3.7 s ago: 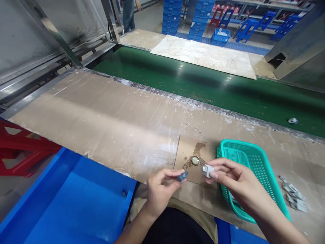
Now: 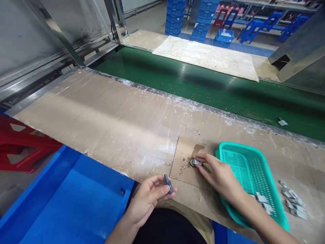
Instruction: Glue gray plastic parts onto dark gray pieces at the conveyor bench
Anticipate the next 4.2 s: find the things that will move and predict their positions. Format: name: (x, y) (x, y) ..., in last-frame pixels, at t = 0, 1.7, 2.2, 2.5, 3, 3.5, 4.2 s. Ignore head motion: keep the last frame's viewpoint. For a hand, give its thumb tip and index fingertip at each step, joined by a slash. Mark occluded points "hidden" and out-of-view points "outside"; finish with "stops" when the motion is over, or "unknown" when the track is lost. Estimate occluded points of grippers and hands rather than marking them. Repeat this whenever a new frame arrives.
gray plastic part: (197, 163) (280, 109) stops
gray plastic part: hidden hidden (246, 184) (251, 169) (200, 162) (204, 163) (200, 188)
dark gray piece: hidden hidden hidden hidden hidden (130, 186) (192, 179)
left hand: (171, 185)/(171, 183) (115, 170)/(108, 169) (130, 168)/(132, 168) (134, 170)/(132, 169) (132, 180)/(129, 178) (132, 186)/(132, 182) (192, 181)/(193, 174)
right hand: (199, 164)/(195, 159) (256, 142)/(250, 139) (238, 185)/(235, 182) (241, 170)/(233, 164) (200, 164)/(194, 158) (207, 165)/(205, 158) (200, 189)/(204, 179)

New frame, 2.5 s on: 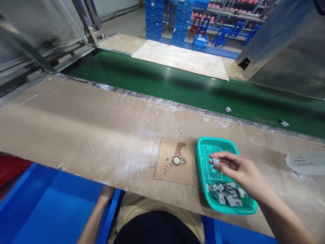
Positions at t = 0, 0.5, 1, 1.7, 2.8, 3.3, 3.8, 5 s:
gray plastic part: (215, 161) (174, 161) (173, 163) (160, 188) (226, 107) stops
dark gray piece: hidden hidden (99, 198) (169, 180) (223, 105) stops
gray plastic part: hidden hidden hidden hidden hidden (223, 166) (189, 159) (170, 179)
left hand: (120, 179)/(118, 178) (118, 190)/(115, 189) (112, 197)/(114, 192) (170, 181)/(172, 174) (96, 186)/(91, 184) (119, 178)/(118, 181) (119, 175)/(117, 175) (173, 175)/(171, 171)
right hand: (214, 163)/(209, 158) (181, 163)/(176, 158) (184, 163)/(184, 157) (177, 188)/(181, 177) (224, 119)/(223, 117) (225, 170)/(222, 172) (193, 163)/(189, 160) (181, 181)/(183, 177)

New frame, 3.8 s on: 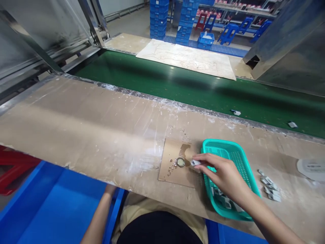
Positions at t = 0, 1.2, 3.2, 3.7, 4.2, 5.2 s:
gray plastic part: (195, 163) (176, 184) (235, 108) stops
dark gray piece: hidden (173, 176) (235, 111) stops
gray plastic part: hidden hidden (222, 178) (210, 163) (182, 160) (179, 173)
left hand: (123, 174)/(121, 174) (178, 178)/(176, 173) unknown
right hand: (198, 165)/(193, 162) (186, 184)/(188, 180) (219, 180)/(216, 177) (209, 166)/(204, 159) (186, 162)/(185, 154) (187, 174)/(191, 166)

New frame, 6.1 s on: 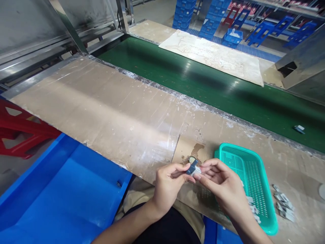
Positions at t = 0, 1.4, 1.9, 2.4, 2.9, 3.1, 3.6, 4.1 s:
gray plastic part: (197, 171) (287, 110) stops
dark gray piece: (191, 168) (285, 113) stops
gray plastic part: hidden (254, 175) (247, 171) (208, 157) (199, 159) (205, 160) (205, 179) (204, 179)
dark gray piece: hidden hidden hidden hidden (118, 180) (125, 174) (186, 160) (190, 172)
right hand: (196, 176)/(202, 169) (237, 175)/(235, 173) (235, 172)/(231, 163) (205, 163)/(203, 155) (200, 163)/(195, 159) (203, 163)/(202, 158) (200, 180)/(202, 171) (197, 177)/(199, 172)

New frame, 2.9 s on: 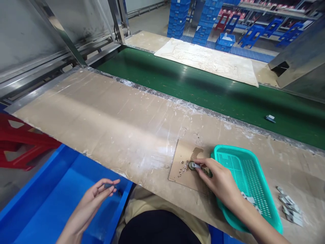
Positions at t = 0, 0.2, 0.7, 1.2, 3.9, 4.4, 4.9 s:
gray plastic part: (195, 165) (199, 167) (197, 189) (196, 188) (288, 120) stops
dark gray piece: (116, 190) (123, 185) (185, 166) (189, 178) (289, 123) stops
gray plastic part: hidden hidden hidden hidden (259, 179) (217, 164) (201, 163)
left hand: (116, 185)/(113, 183) (128, 185)/(126, 181) (183, 171)/(184, 161) (191, 181)/(196, 175) unknown
right hand: (199, 168)/(195, 164) (202, 168)/(200, 163) (199, 186)/(200, 177) (195, 184)/(198, 178) (232, 174)/(222, 166) (206, 167)/(199, 160) (199, 167)/(193, 162)

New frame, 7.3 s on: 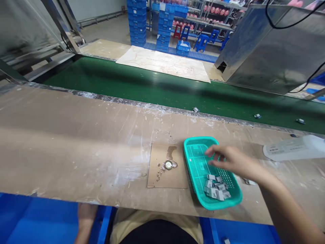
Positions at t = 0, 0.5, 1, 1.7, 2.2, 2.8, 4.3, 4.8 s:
gray plastic part: hidden (211, 173) (179, 163) (165, 169) (167, 172) (151, 189) (211, 110) (211, 110)
dark gray piece: hidden hidden hidden (87, 213) (154, 179) (160, 181) (210, 112) (210, 112)
right hand: (211, 158)/(207, 153) (212, 175)/(208, 175) (185, 166)/(180, 162) (173, 169)/(170, 165) (175, 171)/(174, 166) (164, 185)/(161, 181) (219, 183)/(206, 178) (203, 173)/(204, 174)

